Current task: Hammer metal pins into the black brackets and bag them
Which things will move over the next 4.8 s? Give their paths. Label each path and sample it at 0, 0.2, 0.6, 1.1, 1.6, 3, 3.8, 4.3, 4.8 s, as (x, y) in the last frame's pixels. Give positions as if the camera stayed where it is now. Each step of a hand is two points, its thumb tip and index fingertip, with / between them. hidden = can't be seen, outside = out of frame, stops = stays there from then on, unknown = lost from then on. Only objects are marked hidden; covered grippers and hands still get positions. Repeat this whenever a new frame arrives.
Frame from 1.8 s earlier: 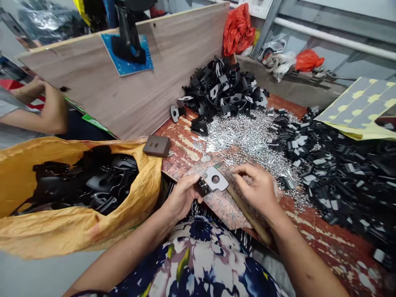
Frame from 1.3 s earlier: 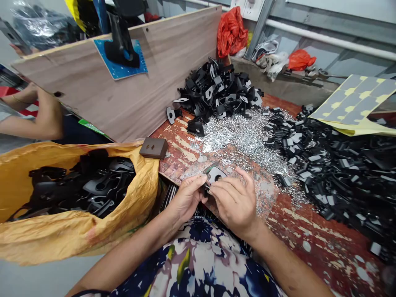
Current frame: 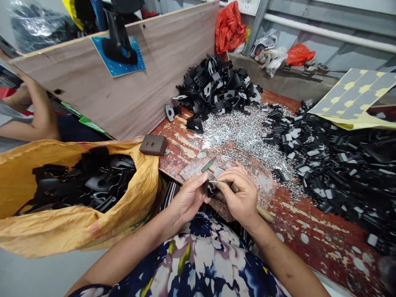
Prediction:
black bracket with grey pad: (211, 187) (212, 183) (213, 177) (206, 209) (186, 192) hidden hidden hidden hidden
black bracket with grey pad: (194, 124) (194, 124) (194, 124) (194, 124) (194, 124) (196, 124) (216, 182) (222, 191) (241, 190)
small black plastic clip: hidden hidden hidden hidden hidden hidden (284, 176) (294, 170) (240, 188)
left hand: (209, 173)/(208, 180) (209, 173)/(208, 180) (211, 174)/(210, 180) (201, 203)/(201, 198) (185, 184)/(188, 180) (134, 188)/(140, 186) (211, 180)/(212, 180) (218, 190)/(215, 192) (247, 192)/(240, 196)
right hand: (219, 181)/(218, 186) (219, 184)/(215, 187) (218, 184)/(212, 189) (219, 210)/(211, 213) (236, 191)/(241, 193) (208, 130)/(205, 126) (286, 180)/(272, 169) (297, 169)/(291, 163) (248, 188)/(236, 183)

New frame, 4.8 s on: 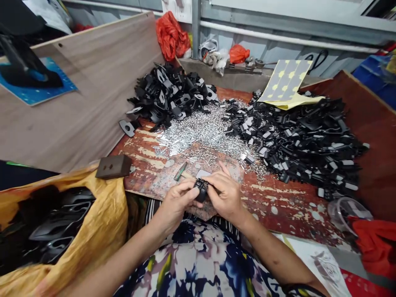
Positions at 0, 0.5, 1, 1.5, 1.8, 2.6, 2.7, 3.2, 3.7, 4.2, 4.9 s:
black bracket with grey pad: (202, 187) (210, 195) (210, 197) (195, 192) (192, 192) (192, 189) (199, 186) (185, 183) (181, 186) (167, 182) (165, 183)
small black plastic clip: (202, 186) (203, 199) (202, 201) (188, 193) (186, 194) (190, 193) (198, 190) (181, 188) (178, 192) hidden hidden
left hand: (203, 189)/(203, 193) (203, 198)/(197, 207) (205, 199)/(199, 207) (189, 193)/(185, 200) (186, 193)/(186, 197) (192, 193)/(189, 199) (200, 188)/(198, 194) (185, 185)/(178, 194) (179, 187)/(174, 195) (171, 177)/(175, 184) (170, 178)/(175, 184)
right hand: (209, 184)/(197, 182) (218, 200)/(209, 193) (250, 169)/(249, 157) (238, 151)/(236, 150) (243, 155)/(240, 154) (227, 162)/(224, 164) (222, 165)/(219, 167) (230, 157)/(224, 156) (198, 162)/(197, 167) (183, 184)/(181, 187) (177, 186)/(173, 189)

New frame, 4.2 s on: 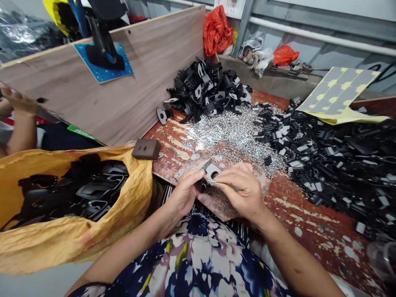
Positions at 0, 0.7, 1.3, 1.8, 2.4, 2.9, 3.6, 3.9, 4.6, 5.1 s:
hammer with green head and wooden handle: (228, 186) (228, 186) (228, 186) (228, 186) (228, 186) (222, 190) (209, 199) (208, 205) (223, 186) (214, 188)
black bracket with grey pad: (210, 176) (207, 177) (197, 196) (198, 198) (200, 202) (186, 210) (178, 191) (179, 190) (180, 183) (173, 183)
small metal pin: (212, 182) (204, 180) hidden hidden hidden hidden hidden hidden hidden hidden
left hand: (204, 171)/(205, 179) (203, 172)/(204, 179) (194, 197)/(195, 196) unknown
right hand: (217, 181)/(214, 183) (210, 181)/(205, 183) (216, 193)/(206, 185) (245, 170)/(244, 166) (245, 170)/(242, 167) (227, 196)/(226, 193) (222, 209)/(210, 195) (220, 213)/(205, 199) (223, 199)/(214, 179) (223, 193)/(215, 181)

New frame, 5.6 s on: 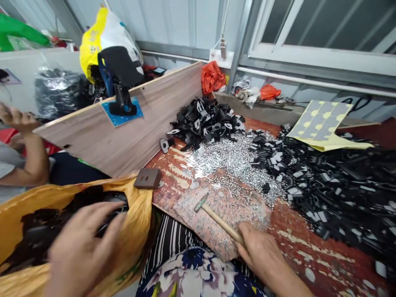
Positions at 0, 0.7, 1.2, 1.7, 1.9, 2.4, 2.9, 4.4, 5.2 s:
hammer with green head and wooden handle: (225, 226) (262, 122) (239, 122) (241, 127) (239, 132) (235, 124) (232, 226) (243, 224) (243, 224)
black bracket with grey pad: hidden hidden hidden hidden hidden (221, 194) (221, 194) (206, 181) (198, 214)
heap of black brackets: (205, 123) (205, 123) (203, 123) (199, 130) (197, 134) (195, 140) stops
left hand: (141, 214)/(142, 208) (180, 192)/(182, 191) unknown
right hand: (241, 240)/(240, 240) (261, 128)/(262, 127) (233, 124)/(234, 123) (240, 129)/(238, 128) (241, 134)/(238, 134) (244, 131)/(240, 124) (261, 225)/(246, 215) (367, 212)/(379, 214) (359, 229)/(351, 222)

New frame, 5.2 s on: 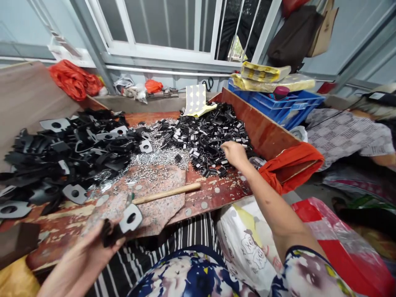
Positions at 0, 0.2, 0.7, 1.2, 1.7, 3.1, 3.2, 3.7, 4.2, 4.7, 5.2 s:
black bracket with grey pad: (124, 224) (141, 230) (145, 230) (157, 225) (158, 228) (162, 212) (161, 213) (147, 215) stops
small black plastic clip: hidden hidden (215, 173) (209, 187) (209, 186) (142, 221) (141, 223) (125, 223) (128, 221) (122, 224) (118, 227)
left hand: (107, 219)/(113, 220) (125, 227)/(130, 225) (130, 225)/(135, 223) (145, 226)/(144, 235) (143, 230)/(144, 238) (137, 223)/(145, 224) (138, 223)/(145, 223) (125, 226)/(130, 227) (128, 217)/(125, 234) (123, 218)/(125, 231) (120, 224)/(112, 242)
right hand: (222, 148)/(221, 147) (207, 162)/(207, 160) (217, 168)/(215, 171) (215, 191)/(211, 189) (213, 187)/(209, 184) (152, 210)/(138, 211) (150, 214)/(134, 214) (154, 192)/(146, 194) (136, 212)/(134, 220) (135, 217)/(117, 224) (148, 179)/(145, 183)

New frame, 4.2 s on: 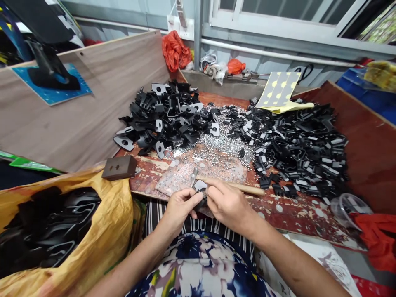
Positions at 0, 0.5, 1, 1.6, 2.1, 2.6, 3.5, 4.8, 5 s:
hammer with green head and wooden handle: (226, 185) (226, 185) (226, 185) (226, 185) (226, 185) (226, 185) (217, 184) (192, 183) (198, 183)
black bracket with grey pad: (200, 190) (200, 190) (197, 190) (185, 189) (189, 188) (188, 191) (166, 192) stops
small black plastic clip: (202, 197) (200, 198) (193, 197) (179, 197) (182, 197) hidden hidden hidden hidden
small metal pin: hidden hidden hidden hidden (209, 170) (185, 194) hidden hidden hidden
left hand: (205, 194)/(196, 206) (202, 194)/(197, 204) (196, 196)/(186, 207) (180, 192)/(177, 199) (182, 185)/(184, 192) (186, 187)/(186, 195) (162, 188)/(169, 189) (160, 186)/(167, 196) (161, 186)/(167, 196)
right hand: (211, 194)/(207, 199) (212, 199)/(200, 198) (214, 162)/(211, 165) (216, 163)/(214, 167) (215, 169)/(207, 172) (191, 199)/(186, 203) (229, 189)/(233, 189) (208, 196)/(195, 179) (210, 196)/(197, 180)

